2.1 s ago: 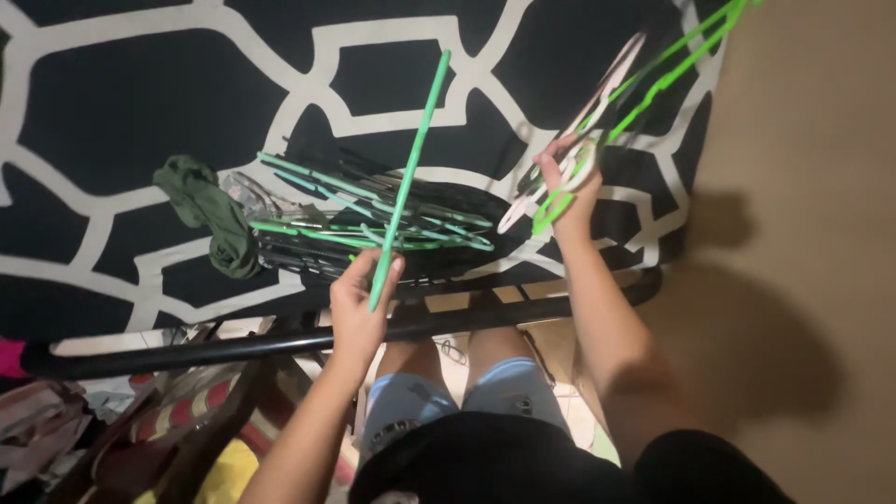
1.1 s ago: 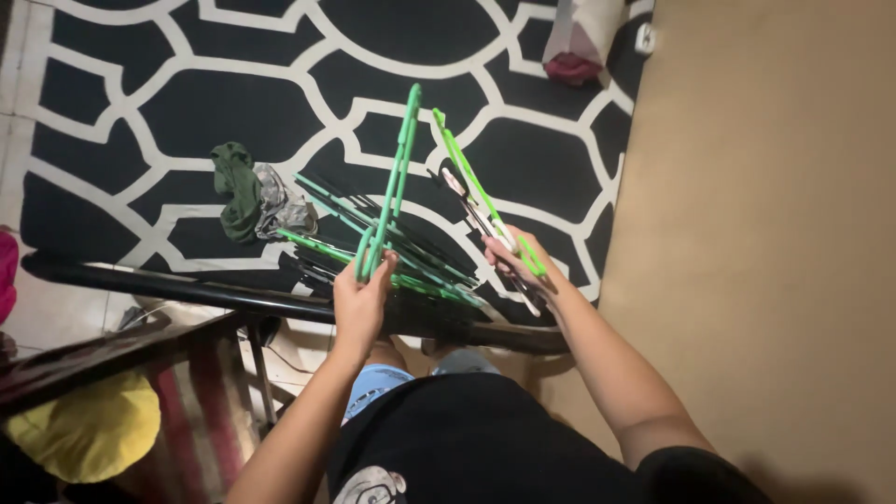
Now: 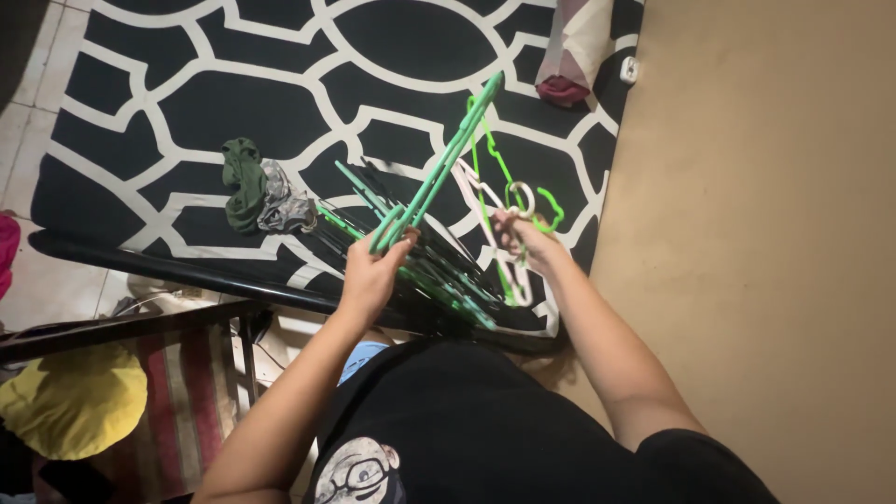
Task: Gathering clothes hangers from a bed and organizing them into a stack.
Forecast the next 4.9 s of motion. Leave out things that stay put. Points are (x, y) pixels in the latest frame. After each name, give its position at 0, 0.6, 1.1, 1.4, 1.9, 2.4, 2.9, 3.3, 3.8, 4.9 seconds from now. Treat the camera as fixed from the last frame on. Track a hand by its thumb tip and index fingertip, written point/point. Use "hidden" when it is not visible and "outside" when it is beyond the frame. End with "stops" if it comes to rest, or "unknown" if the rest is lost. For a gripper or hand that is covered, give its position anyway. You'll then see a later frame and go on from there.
green hanger loaded with a stack of hangers: (409, 249) (395, 264) (342, 297) (266, 361) outside outside outside outside outside outside
bunch of lime green and white hangers: (501, 210) (442, 204) (351, 238) (280, 293) (208, 489) outside outside outside outside outside
left hand: (409, 242)/(416, 232) (421, 272)/(425, 265) (352, 296)/(358, 288) (296, 352)/(303, 347) outside outside outside outside outside outside
right hand: (498, 216)/(493, 220) (450, 232)/(446, 211) (404, 260)/(399, 219) (338, 318)/(320, 281) (238, 484)/(218, 467) outside outside outside outside outside

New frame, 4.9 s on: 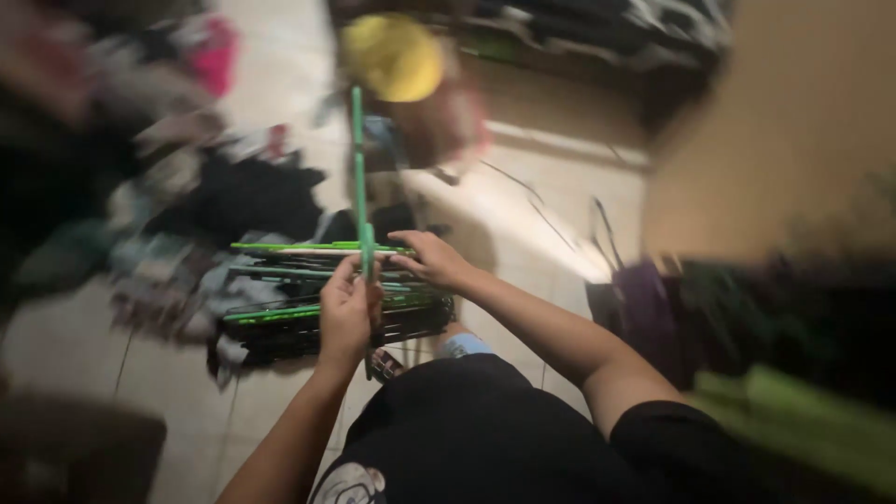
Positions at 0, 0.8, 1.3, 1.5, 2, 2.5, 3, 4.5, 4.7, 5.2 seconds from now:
green hanger loaded with a stack of hangers: (347, 291) (612, 287) (643, 296) (645, 294) (644, 276) (646, 262) (652, 284) (653, 266) (656, 263) (652, 258)
bunch of lime green and white hangers: (322, 249) (639, 271) (665, 284) (666, 283) (663, 263) (669, 251) hidden hidden hidden hidden
small bunch of dark green hangers: hidden (730, 306) (705, 302) (702, 303) (748, 320) (693, 384) (654, 331) hidden hidden hidden
left hand: (373, 271)/(382, 261) (638, 274)/(636, 278) (659, 291)/(657, 290) (659, 290)/(657, 292) (661, 276)/(658, 278) (671, 263)/(669, 264) (669, 283)/(662, 292) (673, 257)/(668, 263) (674, 256)/(673, 261) (682, 252)/(679, 255)
right hand: (396, 258)/(393, 232) (678, 316)/(682, 312) (728, 312)/(705, 309) (724, 310)/(705, 306) (746, 314)/(745, 313) (672, 373)/(663, 373) (638, 321)/(624, 317) (839, 278)/(851, 276) (840, 241)/(881, 233) (895, 241)/outside

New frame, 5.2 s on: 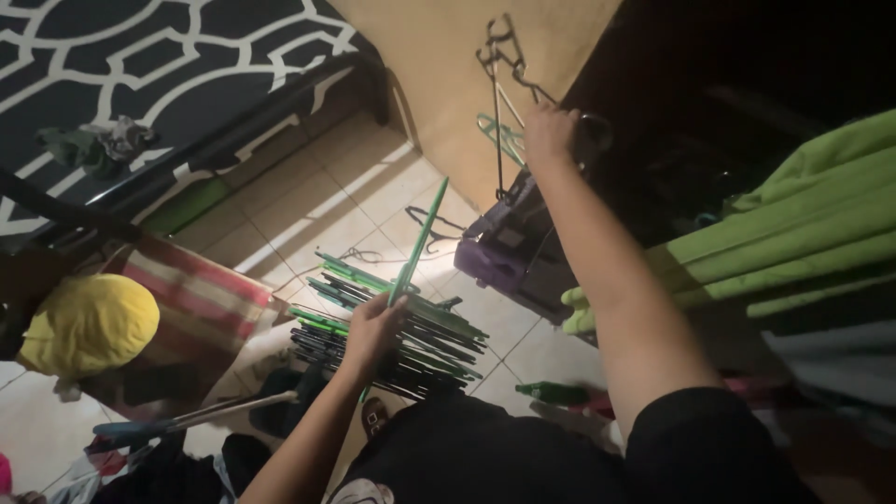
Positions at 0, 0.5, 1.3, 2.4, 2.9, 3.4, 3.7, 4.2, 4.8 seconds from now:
green hanger loaded with a stack of hangers: (392, 322) (404, 323) (357, 326) (373, 316) (451, 289) (466, 289) (463, 291) (431, 277) (367, 281)
thin black hanger: (515, 105) (563, 108) (494, 312) (372, 263) hidden hidden hidden hidden hidden
dark green plastic hanger: hidden hidden (611, 229) hidden hidden (659, 200) (628, 258) (674, 231) (419, 285)
left hand: (404, 298)/(412, 292) (412, 299)/(422, 293) (373, 292)/(386, 291) (404, 290)/(410, 289) (460, 272)/(455, 274) (486, 271)/(483, 270) (476, 269)/(474, 266) (426, 247)/(434, 250) (369, 257)/(378, 265)
right hand: (541, 113)/(547, 106) (604, 106)/(611, 102) (482, 274)/(480, 281) (586, 215)/(599, 192) (597, 185)/(600, 181) (592, 190)/(588, 189) (620, 245)/(619, 251) (749, 249)/(739, 244) (445, 253)/(454, 260)

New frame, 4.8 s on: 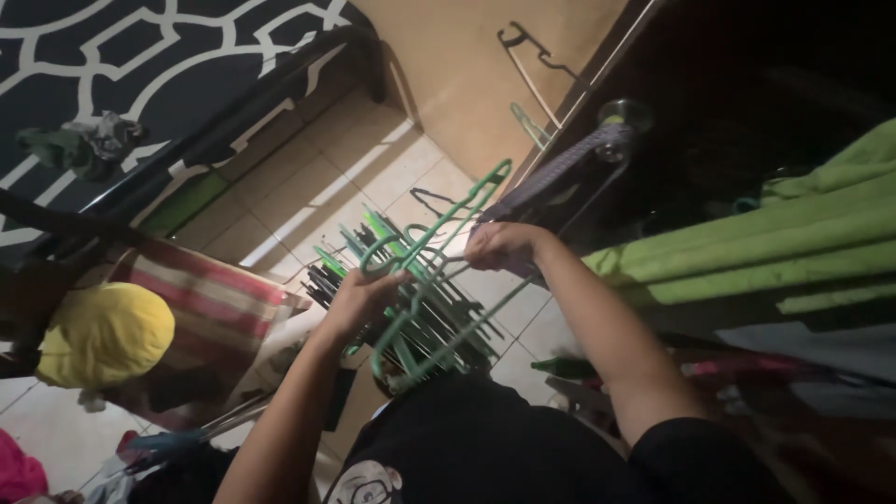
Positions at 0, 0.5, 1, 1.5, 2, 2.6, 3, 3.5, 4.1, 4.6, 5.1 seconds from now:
green hanger loaded with a stack of hangers: (399, 297) (350, 284) (380, 253) (388, 245) (348, 265) (281, 298) (317, 304) (361, 305) (358, 297) (397, 292) (395, 278)
dark green plastic hanger: (455, 301) (406, 275) hidden hidden hidden hidden hidden hidden hidden hidden hidden
black notched hanger: (540, 73) (540, 73) (550, 66) (536, 52) (479, 105) (482, 94) (420, 130) (425, 160) (474, 196) (498, 244) (475, 266)
teal plastic hanger: (529, 126) (529, 126) (529, 126) (555, 105) (412, 94) (521, 260) (450, 318) (434, 331) (407, 333) (430, 312) (438, 221)
left hand: (400, 272)/(408, 278) (367, 264)/(374, 273) (379, 235)/(386, 243) (382, 233)/(391, 236) (345, 243)/(353, 248) (296, 262)/(287, 266) (352, 272)/(333, 269) (394, 280)/(378, 276) (400, 283)/(384, 276) (429, 273)/(419, 266) (418, 254)/(408, 258)
right hand: (473, 257)/(482, 263) (512, 137)/(510, 128) (578, 56)/(578, 57) (505, 26)/(514, 29) (498, 142)/(490, 145) (519, 131)/(508, 141) (445, 144)/(423, 162) (429, 181)/(410, 196) (461, 191)/(446, 209) (480, 267)/(477, 273) (463, 285)/(463, 275)

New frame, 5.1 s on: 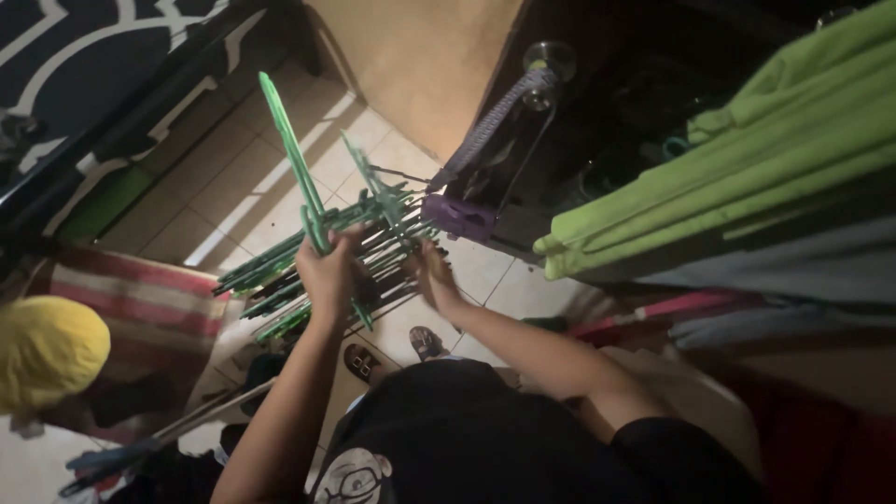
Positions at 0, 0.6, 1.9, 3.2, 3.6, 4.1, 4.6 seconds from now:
green hanger loaded with a stack of hangers: (329, 259) (354, 348) outside outside outside outside outside
black notched hanger: (417, 238) (429, 297) hidden hidden hidden hidden hidden
left hand: (350, 231)/(340, 237) (361, 343)/(363, 345) outside outside outside outside outside
right hand: (409, 259)/(408, 249) (406, 304)/(421, 297) outside/(439, 500) outside (554, 497)/(556, 473) (543, 492)/(543, 477) outside

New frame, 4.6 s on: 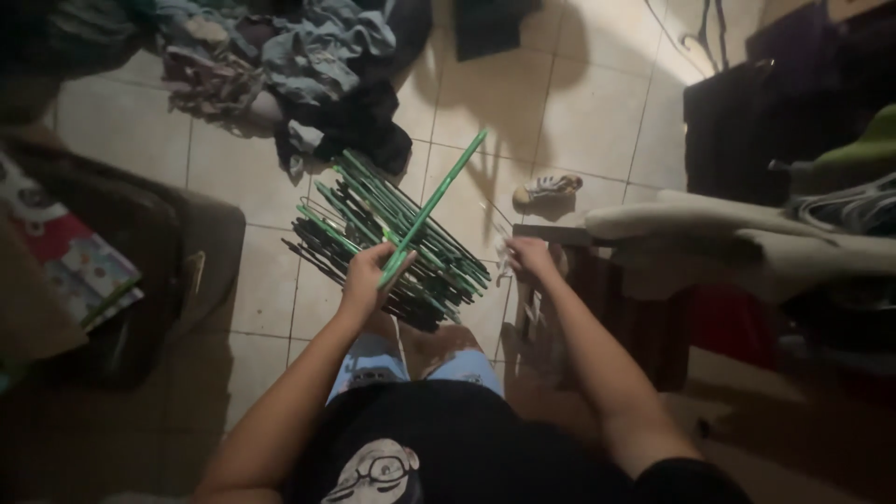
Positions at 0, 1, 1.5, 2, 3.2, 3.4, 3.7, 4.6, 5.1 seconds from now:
green hanger loaded with a stack of hangers: (392, 238) outside outside outside outside outside outside outside (44, 3)
thin pale hanger: (521, 266) (206, 124) (133, 42) hidden hidden hidden hidden hidden hidden
left hand: (413, 255)/(401, 265) (44, 160)/(60, 180) outside outside outside outside outside outside/(4, 4) (61, 20)/(58, 27)
right hand: (507, 239)/(508, 250) (188, 92)/(194, 106) outside outside outside outside outside outside (207, 0)/outside

